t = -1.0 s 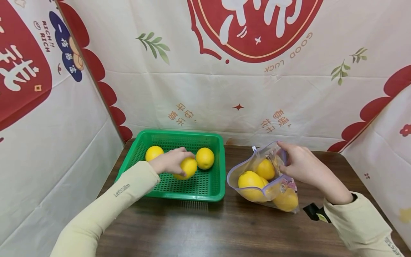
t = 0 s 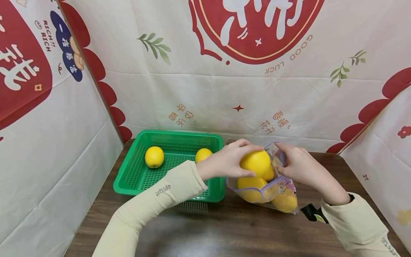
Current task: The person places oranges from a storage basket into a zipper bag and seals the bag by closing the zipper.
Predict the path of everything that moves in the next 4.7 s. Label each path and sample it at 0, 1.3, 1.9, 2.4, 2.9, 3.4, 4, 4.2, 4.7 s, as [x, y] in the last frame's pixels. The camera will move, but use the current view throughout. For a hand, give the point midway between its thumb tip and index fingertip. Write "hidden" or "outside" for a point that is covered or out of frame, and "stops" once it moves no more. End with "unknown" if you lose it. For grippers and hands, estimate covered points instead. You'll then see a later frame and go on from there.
yellow orange: [256, 164] [277, 174] stops
yellow orange: [154, 157] [154, 157] [156, 158] [156, 157] [157, 157] [163, 153] [197, 152] [211, 156] [250, 169]
left hand: [266, 162] [187, 137] [169, 148] [168, 154] [168, 155] [175, 151] [207, 150] [221, 155] [261, 168]
right hand: [283, 156] [292, 154] stops

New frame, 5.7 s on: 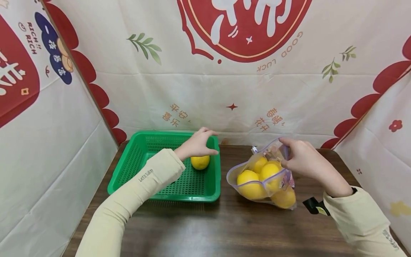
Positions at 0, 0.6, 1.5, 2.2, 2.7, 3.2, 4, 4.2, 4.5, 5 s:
yellow orange: [271, 176] [271, 176] [271, 176] [271, 176] [271, 176] [271, 176] [277, 186] [281, 185] [267, 197] [270, 185]
yellow orange: [200, 160] [200, 159] [201, 159] [206, 151] [233, 153] [262, 165] [254, 173] [259, 176] [274, 177] [284, 169]
left hand: [225, 144] [212, 149] [213, 157] [217, 148] [242, 151] [273, 166] [254, 161] [255, 166] [249, 158] [238, 151]
right hand: [287, 151] [288, 152] [288, 153] [287, 152] [287, 151] [287, 153] [284, 157] [288, 154] [297, 179] [308, 167]

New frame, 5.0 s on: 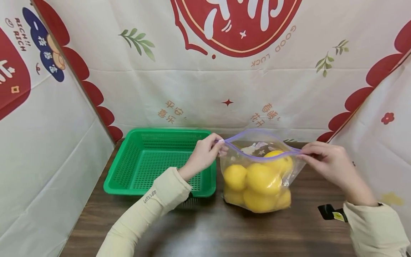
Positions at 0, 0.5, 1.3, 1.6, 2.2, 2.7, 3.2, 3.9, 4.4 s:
yellow orange: [264, 179] [265, 181] [259, 186] [259, 186] [265, 184] [264, 182] [247, 202] hidden hidden
yellow orange: [278, 163] [285, 177] [284, 180] [284, 180] [282, 179] [282, 180] [264, 230] hidden hidden
clear zipper bag with purple seal: [259, 175] [263, 180] [260, 186] [260, 187] [259, 187] [259, 185] [249, 208] [251, 216] hidden
left hand: [232, 146] [234, 151] [235, 158] [235, 159] [232, 159] [231, 154] [254, 145] [256, 194] unknown
right hand: [302, 161] [315, 164] [233, 156] [236, 157] [283, 158] [320, 167] [289, 209] [270, 184] unknown

